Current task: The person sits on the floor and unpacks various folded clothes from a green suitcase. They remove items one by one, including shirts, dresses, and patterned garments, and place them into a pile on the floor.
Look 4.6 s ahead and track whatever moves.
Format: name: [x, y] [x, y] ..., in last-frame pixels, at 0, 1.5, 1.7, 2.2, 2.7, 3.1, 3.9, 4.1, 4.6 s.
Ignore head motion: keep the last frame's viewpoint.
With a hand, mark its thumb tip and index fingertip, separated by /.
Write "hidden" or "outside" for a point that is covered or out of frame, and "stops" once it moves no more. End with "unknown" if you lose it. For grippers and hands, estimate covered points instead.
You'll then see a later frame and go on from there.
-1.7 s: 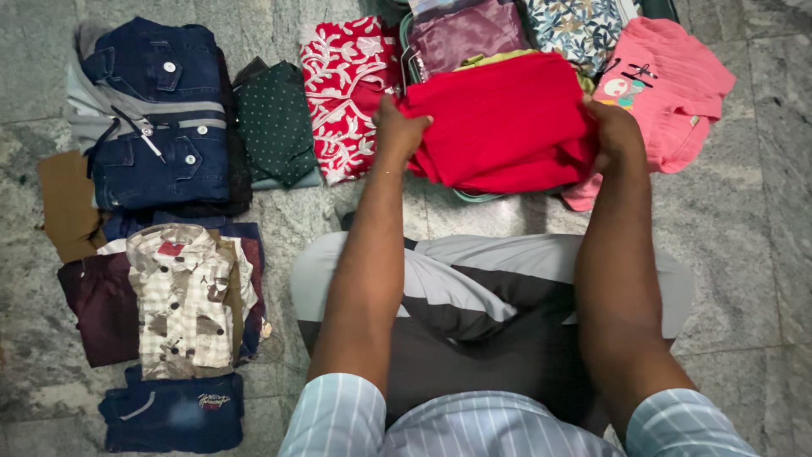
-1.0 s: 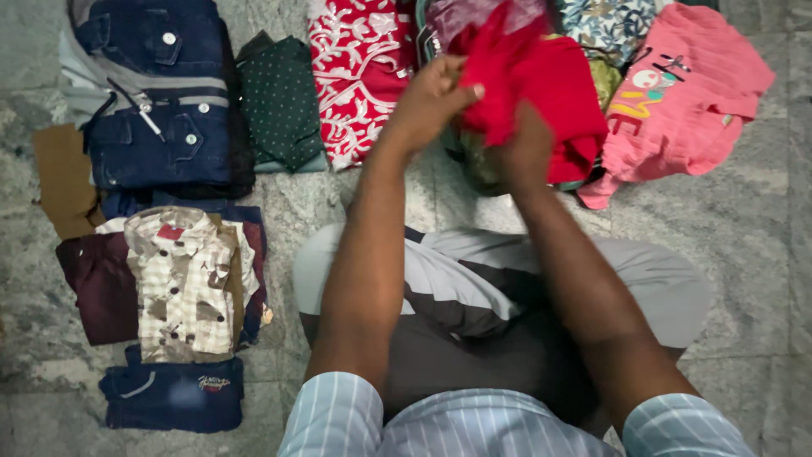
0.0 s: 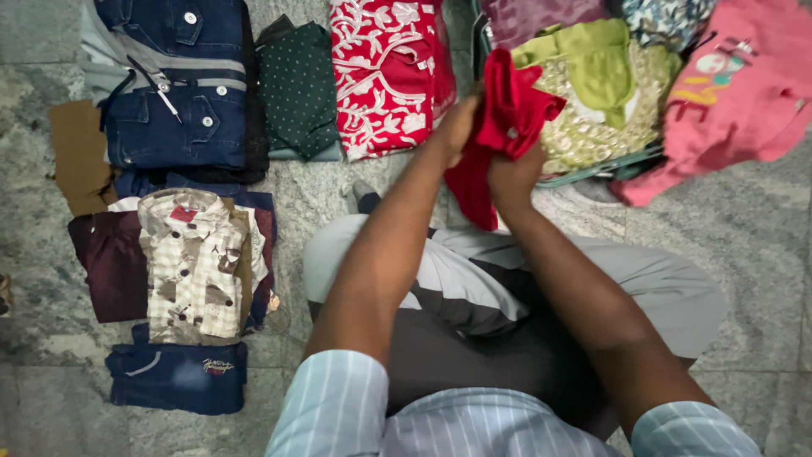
plain red garment: [502, 124] [503, 118] [501, 116] [506, 118] [523, 104] [516, 103] [513, 107] [510, 108] [518, 95]
red and white floral garment: [384, 76] [383, 68] [386, 67] [361, 61] [374, 66] [375, 68] [380, 67] [377, 69] [312, 63]
left hand: [480, 90]/[492, 79] [402, 78]/[401, 62] [381, 82]/[387, 59] [311, 58]/[332, 30] [335, 37]/[341, 16] [415, 69]/[408, 45] [421, 80]/[411, 44] [414, 78]/[407, 49] [280, 73]/[282, 34]
right hand: [501, 133]/[516, 110] [524, 119]/[531, 99] [524, 117]/[530, 98] [527, 115]/[535, 96] [534, 96]/[558, 73] [535, 97]/[555, 76] [529, 99]/[548, 79] [528, 100]/[543, 79] [527, 88]/[547, 59]

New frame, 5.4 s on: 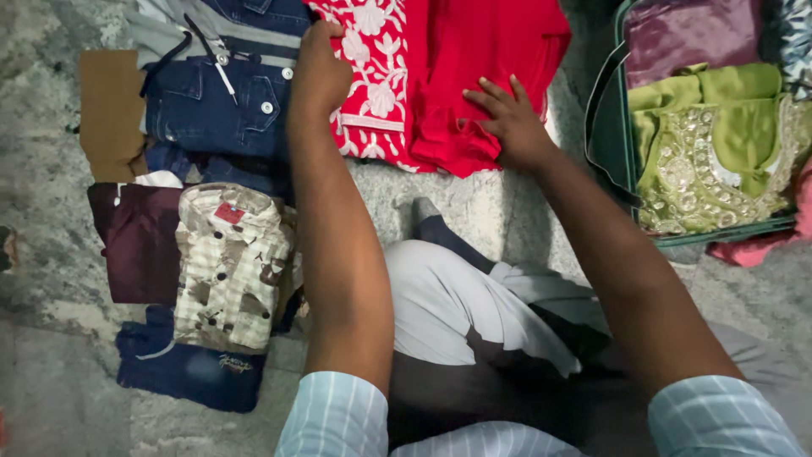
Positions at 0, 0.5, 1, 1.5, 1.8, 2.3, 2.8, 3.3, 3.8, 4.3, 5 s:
plain red garment: [488, 74] [482, 77] [545, 120] stops
red and white floral garment: [370, 79] [382, 71] [489, 66] [488, 78] [484, 74] [495, 88] [497, 82] [489, 80] [487, 83] [517, 89] [547, 95]
left hand: [335, 62]/[336, 29] [359, 50]/outside [540, 87]/[544, 48] [503, 108]/[495, 48] [502, 109]/[496, 52] [488, 110]/[482, 79] [523, 78]/[514, 27] [484, 49]/[491, 37] [437, 51]/[436, 49] [522, 115]/[496, 66] [540, 107]/[516, 62]
right hand: [484, 152]/[461, 122] [494, 160]/[461, 133] [482, 164]/[466, 136] [504, 151]/[516, 115] [476, 157]/[509, 107] [576, 273]/[586, 228] [564, 247]/[572, 206] [556, 238]/[561, 202] [552, 241]/[557, 204] [553, 235]/[559, 201] [615, 239]/[612, 202]

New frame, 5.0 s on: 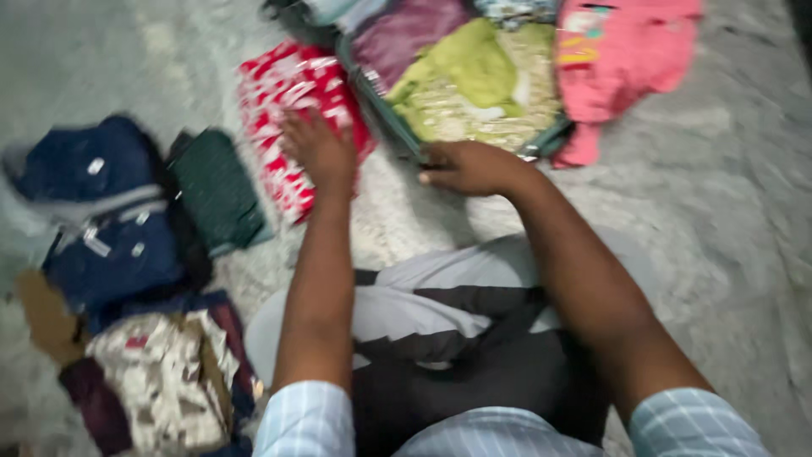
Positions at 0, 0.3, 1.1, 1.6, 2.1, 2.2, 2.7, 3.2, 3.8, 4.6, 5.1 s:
pink HOME print shirt: [622, 53] [622, 53] [592, 76] [487, 81] [457, 99] [460, 97] [460, 102] [471, 92] [442, 89] stops
left hand: [347, 119]/[307, 103] [493, 104]/[479, 69] [582, 39]/[572, 47] [424, 70]/[414, 67] [413, 131]/[398, 125] [398, 129]/[370, 124] [410, 55]/[431, 38] [406, 91]/[442, 64] [340, 84]/[331, 63] [402, 51]/[391, 62] [379, 37]/[376, 35]
right hand: [424, 182]/[424, 154] [584, 68]/[615, 41] [698, 53]/[672, 48] [667, 38]/[645, 40] [521, 109]/[533, 83] [523, 108]/[531, 81] [522, 104]/[535, 95] [450, 176]/[443, 160] [485, 142]/[486, 114] [485, 82]/[491, 82] [486, 78]/[502, 53]

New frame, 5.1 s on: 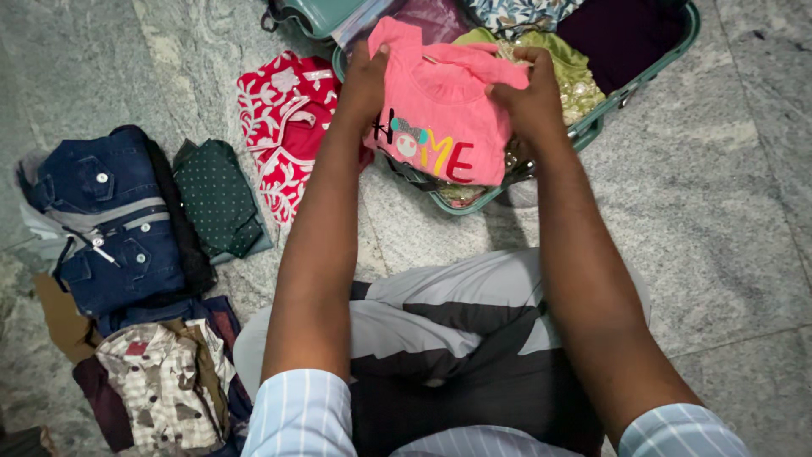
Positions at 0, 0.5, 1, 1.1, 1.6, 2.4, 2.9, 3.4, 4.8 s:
pink HOME print shirt: [439, 108] [306, 210] [250, 138] [270, 121] [275, 123] [285, 124] stops
lime green embroidered dress: [565, 79] [565, 79] [565, 79] [565, 79] [565, 79] [491, 94] [479, 88] [490, 102] [459, 145]
left hand: [384, 48]/[382, 45] [265, 138]/[261, 135] unknown
right hand: [490, 89]/[509, 63] [379, 216]/[361, 198] [300, 168]/[302, 150] [315, 156]/[320, 140] [324, 172]/[335, 160] [498, 115]/[516, 89] [501, 79]/[520, 87] [500, 112]/[516, 92] [489, 114]/[453, 73]

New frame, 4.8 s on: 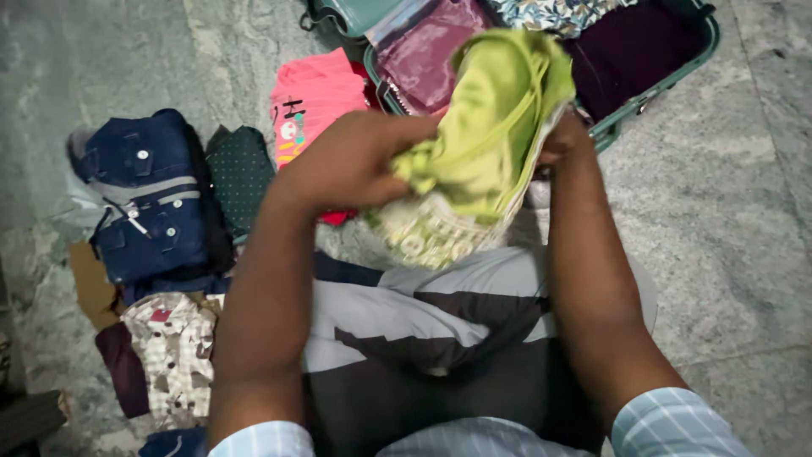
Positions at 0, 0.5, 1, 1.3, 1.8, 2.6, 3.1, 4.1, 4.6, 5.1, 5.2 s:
lime green embroidered dress: [476, 150] [345, 280] [329, 120] [339, 127] [331, 127] [328, 122] [334, 133] [323, 132] stops
coral top with gold neckline: hidden [504, 118] [504, 118] [504, 118] [504, 118] [504, 118] [504, 118] [504, 118] [487, 132] [473, 142] [472, 143]
left hand: [409, 194]/[429, 142] [251, 269]/[263, 234] [349, 66]/[353, 59] [325, 77]/[330, 50] [284, 130]/[276, 133] [283, 93]/[241, 74] [324, 116]/[312, 85] [442, 175]/[444, 137] [440, 173]/[438, 170] [429, 170]/[427, 170] [428, 168]/[428, 163]
right hand: [523, 113]/[491, 75] [399, 251]/[374, 231] [332, 158]/[328, 149] [347, 157]/[341, 156] [333, 165]/[328, 167] [349, 100]/[361, 85] [325, 99]/[325, 76] [472, 169]/[476, 163] [467, 170]/[473, 162] [500, 143]/[530, 124] [496, 142]/[529, 126]

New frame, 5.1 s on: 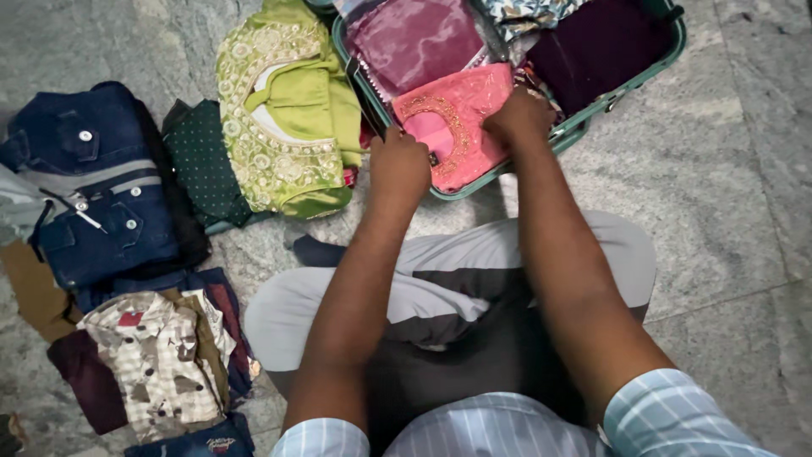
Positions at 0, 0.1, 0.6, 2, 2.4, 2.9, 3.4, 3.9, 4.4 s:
coral top with gold neckline: [454, 124] [453, 125] [459, 123] [450, 87] [374, 69] [236, 89] [270, 100] [263, 109] [259, 107]
left hand: [419, 159]/[416, 158] [418, 156]/[417, 151] [464, 143]/[450, 121] [406, 95]/[422, 98] [314, 82]/[321, 76] [251, 140]/[245, 131] [254, 136]/[254, 140] [281, 110]/[243, 84] [283, 118]/[255, 89]
right hand: [485, 125]/[512, 104] [480, 124]/[511, 106] [482, 107]/[486, 114] [491, 61]/[480, 58] [484, 35]/[411, 17] [260, 91]/[300, 44] [310, 97]/[320, 53] [295, 98]/[290, 57] [284, 134]/[272, 91]

